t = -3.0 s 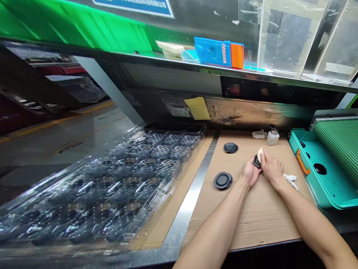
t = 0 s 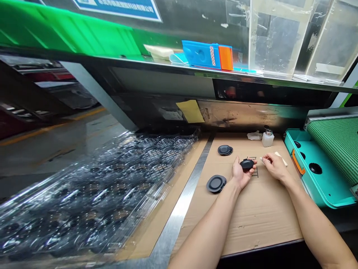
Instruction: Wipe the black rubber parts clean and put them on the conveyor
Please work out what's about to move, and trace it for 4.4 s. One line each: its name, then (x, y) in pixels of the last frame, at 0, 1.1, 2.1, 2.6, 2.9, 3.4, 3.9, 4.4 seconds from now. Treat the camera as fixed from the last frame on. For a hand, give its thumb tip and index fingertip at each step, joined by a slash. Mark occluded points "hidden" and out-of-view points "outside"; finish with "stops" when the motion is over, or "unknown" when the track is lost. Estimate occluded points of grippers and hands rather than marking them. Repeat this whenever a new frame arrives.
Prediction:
round black rubber cap: (247, 164) (255, 171) (257, 173) (258, 173) (259, 173) (259, 172) (245, 162) (246, 161)
small white cloth: (262, 159) hidden hidden hidden hidden hidden (263, 162) (260, 166)
left hand: (239, 157)/(249, 159) (255, 157)/(260, 173) (257, 160)/(261, 175) (258, 160)/(261, 176) (258, 160)/(261, 177) (258, 159)/(260, 176) (243, 156)/(253, 158) (243, 157)/(252, 155)
right hand: (264, 159)/(263, 162) (260, 165)/(261, 169) (259, 166)/(260, 170) (259, 166)/(260, 169) (261, 167)/(261, 171) (260, 166)/(259, 169) (262, 162)/(261, 165) (259, 166)/(258, 167)

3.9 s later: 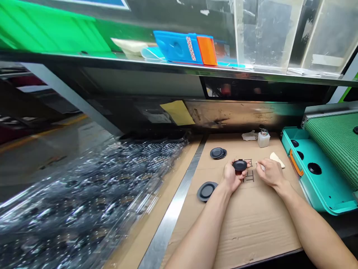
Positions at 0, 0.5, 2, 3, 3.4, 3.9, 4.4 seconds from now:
cream half-round sponge: (277, 159) (277, 159) (277, 159) (268, 159) (268, 159) (268, 158) (240, 173)
small white cloth: (259, 164) (256, 168) (259, 164) (265, 180) stops
left hand: (237, 159)/(248, 161) (238, 160)/(247, 158) stops
right hand: (257, 165)/(257, 167) (255, 168)/(254, 170) (256, 163)/(255, 164) (267, 159)/(267, 156) (267, 159)/(266, 156) (266, 158)/(266, 154) (244, 179)/(238, 178)

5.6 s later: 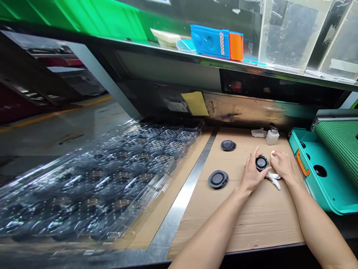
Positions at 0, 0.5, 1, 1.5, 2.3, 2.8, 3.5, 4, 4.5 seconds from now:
round black rubber cap: (261, 162) (261, 161) (254, 164) (255, 168) (225, 178) hidden hidden hidden hidden
stack of black rubber caps: (218, 179) (218, 179) (218, 179) (218, 179) (225, 183) hidden hidden hidden hidden
cream half-round sponge: (274, 154) (274, 154) (273, 154) (273, 154) (281, 160) (279, 157) stops
left hand: (269, 168)/(258, 147) (265, 163)/(260, 152) (255, 164)/(253, 155) (259, 178)/(262, 170) (223, 190)/(231, 173) outside (245, 262)/(246, 253) (231, 237)/(238, 238) (245, 263)/(244, 245)
right hand: (273, 158)/(271, 155) (273, 158)/(271, 154) (273, 158)/(272, 155) (273, 158)/(271, 155) (287, 169)/(285, 161) outside outside outside outside

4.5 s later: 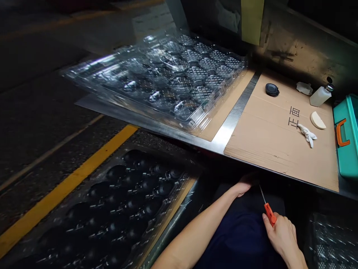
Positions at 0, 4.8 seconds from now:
small white cloth: (307, 134) (300, 123)
right hand: (266, 214)/(269, 224) (293, 127)/(289, 127)

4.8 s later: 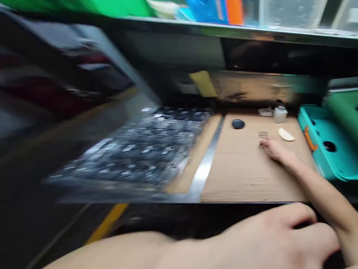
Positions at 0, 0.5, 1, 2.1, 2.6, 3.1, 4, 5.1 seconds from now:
round black rubber cap: hidden outside (350, 109) (239, 131) (244, 133) (251, 138) (253, 139) (250, 136)
small white cloth: (262, 142) hidden hidden (261, 144) (258, 137) (256, 135) (275, 108) (272, 107)

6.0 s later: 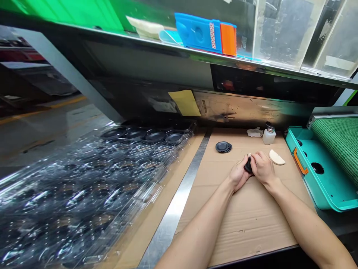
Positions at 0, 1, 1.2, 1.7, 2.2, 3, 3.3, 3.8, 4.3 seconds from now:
round black rubber cap: (249, 165) (248, 162) (246, 163) (247, 162) (249, 166) (247, 161) (249, 161) (241, 160) (235, 162)
small white cloth: (249, 155) (250, 159) hidden hidden hidden hidden (251, 163) (253, 162) (264, 174)
left hand: (248, 155)/(255, 156) (245, 155)/(254, 156) (246, 155)/(252, 157) (245, 155)/(252, 156) (248, 156)/(254, 158) (245, 155)/(252, 156) (244, 155)/(254, 156) (237, 152)/(242, 149) (229, 154)/(241, 156)
right hand: (252, 158)/(249, 158) (249, 163)/(248, 164) (250, 161)/(249, 163) (250, 161)/(248, 162) (252, 158)/(251, 160) (250, 163)/(248, 164) (253, 166)/(251, 166) (254, 166)/(252, 167) (269, 158)/(270, 155)

